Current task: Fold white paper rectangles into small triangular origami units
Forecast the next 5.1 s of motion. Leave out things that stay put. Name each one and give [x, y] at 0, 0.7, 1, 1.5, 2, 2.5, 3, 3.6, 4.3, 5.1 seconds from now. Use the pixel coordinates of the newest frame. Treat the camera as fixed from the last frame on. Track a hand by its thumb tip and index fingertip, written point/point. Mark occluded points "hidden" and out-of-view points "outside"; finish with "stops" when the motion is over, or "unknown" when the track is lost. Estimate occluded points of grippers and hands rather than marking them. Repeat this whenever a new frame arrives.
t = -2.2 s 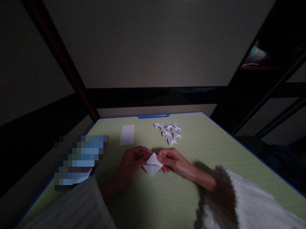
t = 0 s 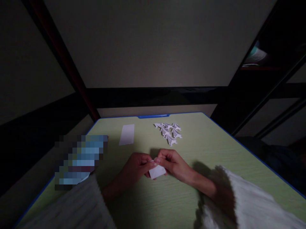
partly folded white origami paper: [157, 170] [152, 159] [152, 158] [152, 161] [152, 164] [153, 163] [154, 162] [154, 162] [154, 161] [154, 167]
left hand: [158, 164]/[154, 172] [152, 153]/[151, 162] [153, 153]/[150, 160] [153, 155]/[148, 163] [154, 156]/[150, 164] [155, 158]/[153, 165] [157, 162]/[156, 165] [155, 161]/[155, 165] [156, 160]/[154, 165] [157, 160]/[154, 170]
right hand: [155, 159]/[161, 167] [153, 165]/[157, 165] [153, 164]/[157, 163] [157, 160]/[156, 157] [156, 163]/[155, 163] [157, 159]/[157, 160] [156, 156]/[158, 159] [156, 155]/[160, 159] [157, 153]/[161, 160] [154, 158]/[161, 166]

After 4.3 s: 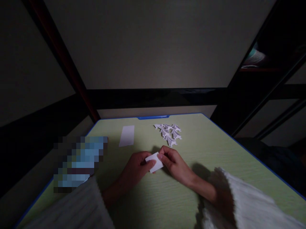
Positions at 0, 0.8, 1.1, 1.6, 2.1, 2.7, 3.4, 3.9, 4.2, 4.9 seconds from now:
partly folded white origami paper: [154, 162] [154, 168] [156, 160] [156, 157] [159, 160] [157, 162] [156, 161] [157, 163] [157, 163] [157, 171]
left hand: [156, 162]/[155, 166] [157, 162]/[154, 172] [154, 156]/[156, 165] [153, 155]/[156, 163] [153, 159]/[155, 148] [154, 159]/[152, 161] [153, 157]/[149, 160] [155, 158]/[151, 154] [155, 158]/[152, 166] [157, 163]/[150, 171]
right hand: [157, 155]/[161, 161] [154, 160]/[161, 167] [156, 154]/[162, 160] [156, 154]/[160, 159] [160, 153]/[163, 160] [156, 157]/[159, 162] [153, 160]/[157, 164] [155, 164]/[158, 166] [155, 163]/[158, 165] [152, 170]/[158, 172]

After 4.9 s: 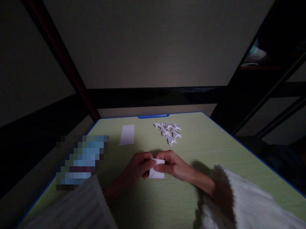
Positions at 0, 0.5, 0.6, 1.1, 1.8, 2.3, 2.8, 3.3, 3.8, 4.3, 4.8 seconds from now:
partly folded white origami paper: [157, 169] [152, 157] [151, 157] [151, 156] [150, 156] [150, 156] [151, 156] [152, 157] [153, 158] [152, 160] [153, 162]
left hand: [157, 161]/[150, 169] [155, 155]/[151, 160] [155, 157]/[152, 160] [154, 155]/[154, 159] [151, 153]/[152, 154] [151, 152]/[152, 155] [153, 153]/[153, 155] [155, 155]/[155, 156] [158, 157]/[158, 160] [159, 159]/[158, 162] [159, 161]/[160, 166]
right hand: [152, 168]/[158, 170] [153, 163]/[159, 153] [153, 162]/[159, 151] [152, 167]/[153, 150] [155, 165]/[149, 149] [155, 161]/[152, 159] [156, 161]/[154, 161] [157, 154]/[158, 156] [157, 156]/[160, 156] [153, 159]/[159, 165] [156, 157]/[160, 170]

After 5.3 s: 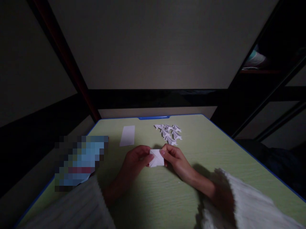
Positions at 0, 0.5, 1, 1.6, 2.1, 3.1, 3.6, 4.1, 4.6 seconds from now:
partly folded white origami paper: [157, 158] [161, 163] [159, 158] [158, 164] [157, 164] [158, 171] [154, 159] [154, 159] [153, 167]
left hand: [154, 156]/[152, 154] [155, 164]/[159, 159] [154, 158]/[157, 159] [154, 158]/[152, 161] [154, 159]/[149, 158] [159, 162]/[151, 172] [152, 152]/[147, 163] [156, 158]/[156, 164] [157, 162]/[153, 169]
right hand: [160, 149]/[163, 160] [160, 150]/[164, 159] [157, 156]/[161, 161] [155, 160]/[159, 165] [153, 163]/[159, 167] [155, 172]/[160, 173] [155, 168]/[159, 163] [158, 159]/[159, 156] [157, 163]/[156, 164]

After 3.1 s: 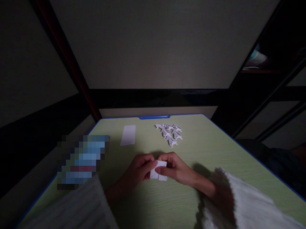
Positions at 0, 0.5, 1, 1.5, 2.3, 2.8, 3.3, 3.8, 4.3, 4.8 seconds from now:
partly folded white origami paper: [159, 170] [155, 158] [155, 158] [154, 166] [155, 168] [155, 163] [154, 164] [155, 169] [152, 156] [152, 156]
left hand: [159, 161]/[152, 171] [152, 151]/[147, 162] [157, 158]/[156, 163] [158, 162]/[153, 168] [159, 165]/[155, 170] [159, 164]/[159, 168] [157, 163]/[157, 170] [159, 168]/[156, 175] [156, 156]/[157, 158] [157, 158]/[159, 159]
right hand: [155, 171]/[160, 172] [155, 167]/[159, 162] [158, 158]/[160, 155] [158, 162]/[156, 164] [158, 163]/[158, 168] [158, 157]/[160, 161] [156, 157]/[159, 160] [157, 163]/[163, 169] [156, 162]/[160, 156] [157, 158]/[157, 157]

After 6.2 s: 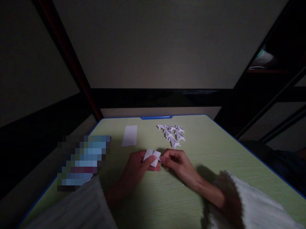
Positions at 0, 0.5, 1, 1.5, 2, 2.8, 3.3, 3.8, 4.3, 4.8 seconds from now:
partly folded white origami paper: [153, 158] [152, 160] [156, 165] [160, 169] [159, 168] [159, 166] [158, 155] [158, 162] [157, 167] [158, 171]
left hand: [159, 156]/[159, 160] [159, 159]/[159, 163] [161, 165]/[162, 170] [165, 171]/[162, 174] [164, 169]/[158, 170] [164, 171]/[160, 171] [160, 160]/[160, 160] [160, 165]/[161, 165] [159, 166]/[159, 170] [161, 166]/[159, 174]
right hand: [160, 158]/[164, 165] [158, 162]/[163, 165] [161, 165]/[165, 172] [160, 164]/[165, 169] [161, 167]/[164, 168] [160, 164]/[165, 166] [159, 162]/[166, 167] [162, 160]/[164, 159] [163, 165]/[160, 165] [163, 168]/[161, 169]

